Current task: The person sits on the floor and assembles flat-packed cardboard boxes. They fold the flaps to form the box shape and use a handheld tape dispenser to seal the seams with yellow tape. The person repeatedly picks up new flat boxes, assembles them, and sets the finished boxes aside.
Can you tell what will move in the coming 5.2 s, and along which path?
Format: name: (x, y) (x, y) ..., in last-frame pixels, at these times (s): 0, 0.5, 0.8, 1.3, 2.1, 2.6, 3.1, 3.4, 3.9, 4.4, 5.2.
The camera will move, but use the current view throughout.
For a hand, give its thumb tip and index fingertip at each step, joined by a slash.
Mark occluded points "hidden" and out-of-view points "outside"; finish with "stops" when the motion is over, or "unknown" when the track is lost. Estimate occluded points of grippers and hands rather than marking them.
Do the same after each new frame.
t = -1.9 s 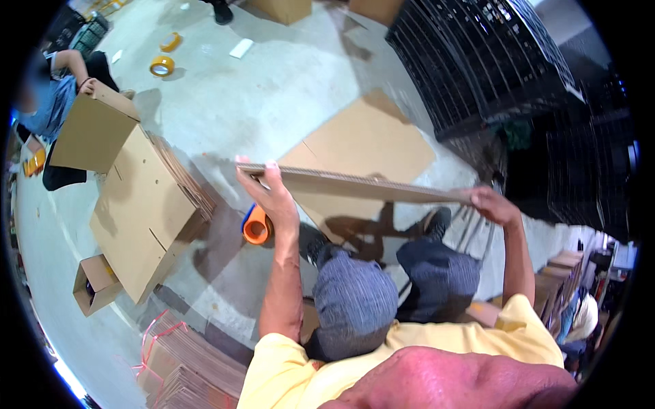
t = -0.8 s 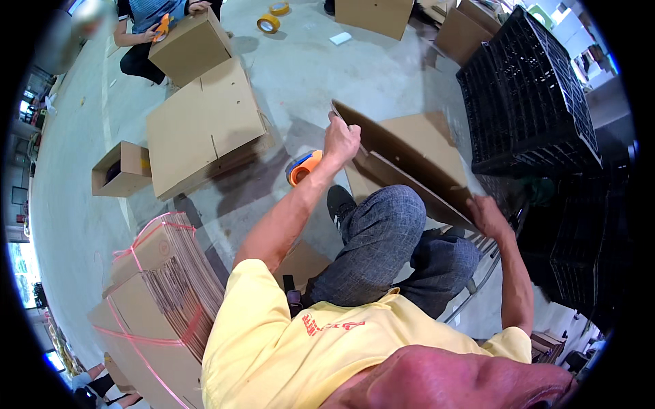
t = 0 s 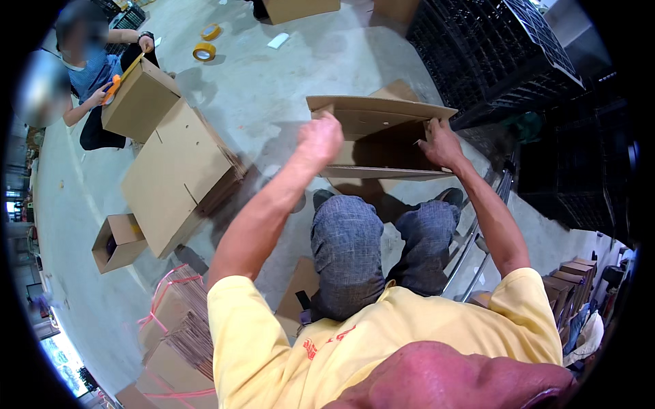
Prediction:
brown cardboard box: (381, 138) (379, 139) (374, 142) (373, 141) (377, 146) (383, 146) (375, 146) (378, 142) (357, 142) (377, 140) (377, 140)
orange and blue tape dispenser: (285, 186) (285, 186) (285, 186) (285, 186) (285, 186) (286, 183) (263, 178) (333, 127) (391, 126) (371, 123) (374, 126)
left hand: (327, 132)/(319, 128) (375, 163)/(355, 154) (361, 144)/(353, 137) (405, 96)/(394, 98) (404, 126)/(401, 100) (277, 188)/(270, 174) (266, 183)/(258, 166) (340, 148)/(322, 116) (392, 144)/(384, 111) (380, 143)/(364, 109) (377, 146)/(372, 109)
right hand: (421, 142)/(427, 127) (431, 129)/(426, 130) (437, 139)/(448, 126) (420, 148)/(436, 134) (443, 137)/(432, 139) (447, 135)/(438, 140) (438, 132)/(429, 135) (428, 125)/(420, 126) (420, 127)/(418, 124) (414, 122)/(410, 123) (407, 117)/(399, 127)

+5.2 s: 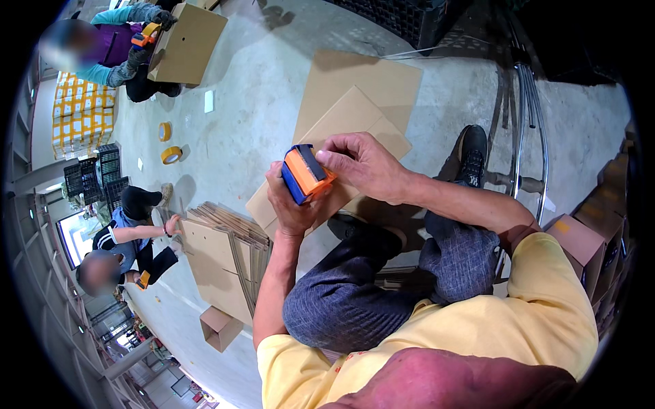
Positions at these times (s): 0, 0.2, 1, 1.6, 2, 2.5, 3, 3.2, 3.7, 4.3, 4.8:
orange and blue tape dispenser: (306, 174) (310, 171) (295, 173) (282, 193) (283, 194) (290, 191) (303, 169) (314, 160) (325, 157) (356, 133) (365, 130)
left hand: (330, 183)/(290, 160) (334, 181)/(292, 156) (292, 197)/(282, 156) (296, 208)/(272, 177) (299, 208)/(274, 178) (301, 208)/(280, 176) (311, 195)/(297, 148) (325, 185)/(306, 138) (326, 183)/(316, 133) (350, 163)/(349, 117) (353, 158)/(358, 112)
right hand: (318, 156)/(322, 170) (326, 151)/(332, 161) (426, 82)/(423, 98) (304, 149)/(306, 145) (308, 149)/(327, 166) (316, 154)/(335, 158) (341, 120)/(355, 131) (346, 102)/(358, 122) (365, 105)/(374, 111) (419, 64)/(427, 74) (397, 105)/(397, 112)

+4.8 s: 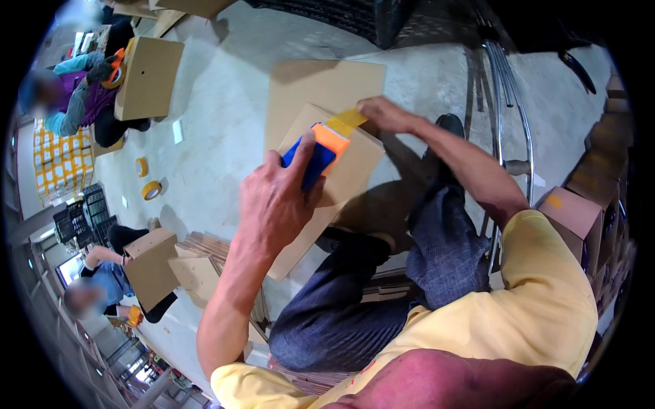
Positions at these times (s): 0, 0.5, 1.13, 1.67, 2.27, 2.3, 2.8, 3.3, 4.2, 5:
brown cardboard box: (315, 189) (315, 189) (307, 189) (301, 182) (305, 188) (305, 187) (310, 172) (325, 168) (339, 139) (280, 274)
orange and blue tape dispenser: (316, 155) (308, 158) (312, 154) (276, 207) (245, 273) (243, 275) (253, 265) (276, 242) (290, 262) (290, 262)
left hand: (314, 182)/(310, 133) (307, 185)/(304, 135) (316, 175)/(310, 131) (283, 218)/(275, 184) (251, 284)/(245, 252) (250, 286)/(244, 253) (273, 264)/(249, 251) (294, 242)/(279, 224) (258, 226)/(247, 218) (224, 280)/(194, 262)
right hand: (358, 110)/(360, 116) (341, 90)/(334, 87) (343, 131)/(337, 117) (324, 132)/(326, 106) (324, 126)/(321, 111) (325, 125)/(323, 111) (340, 106)/(338, 97) (353, 85)/(351, 81) (383, 56)/(377, 58) (275, 279)/(167, 213)

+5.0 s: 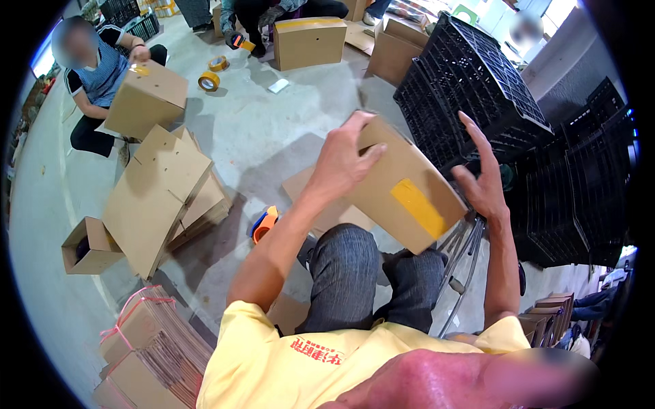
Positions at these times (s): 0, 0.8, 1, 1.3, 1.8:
brown cardboard box: (399, 184) (430, 203) (513, 211) (584, 296) (545, 391)
left hand: (382, 154)/(377, 131) (414, 185)/(429, 156) (416, 193)/(430, 168) (397, 212)/(413, 194) (352, 170)/(356, 156)
right hand: (449, 167)/(460, 124) (453, 240)/(453, 235) (509, 284)/(513, 280) (565, 349)/(565, 353) (481, 263)/(491, 260)

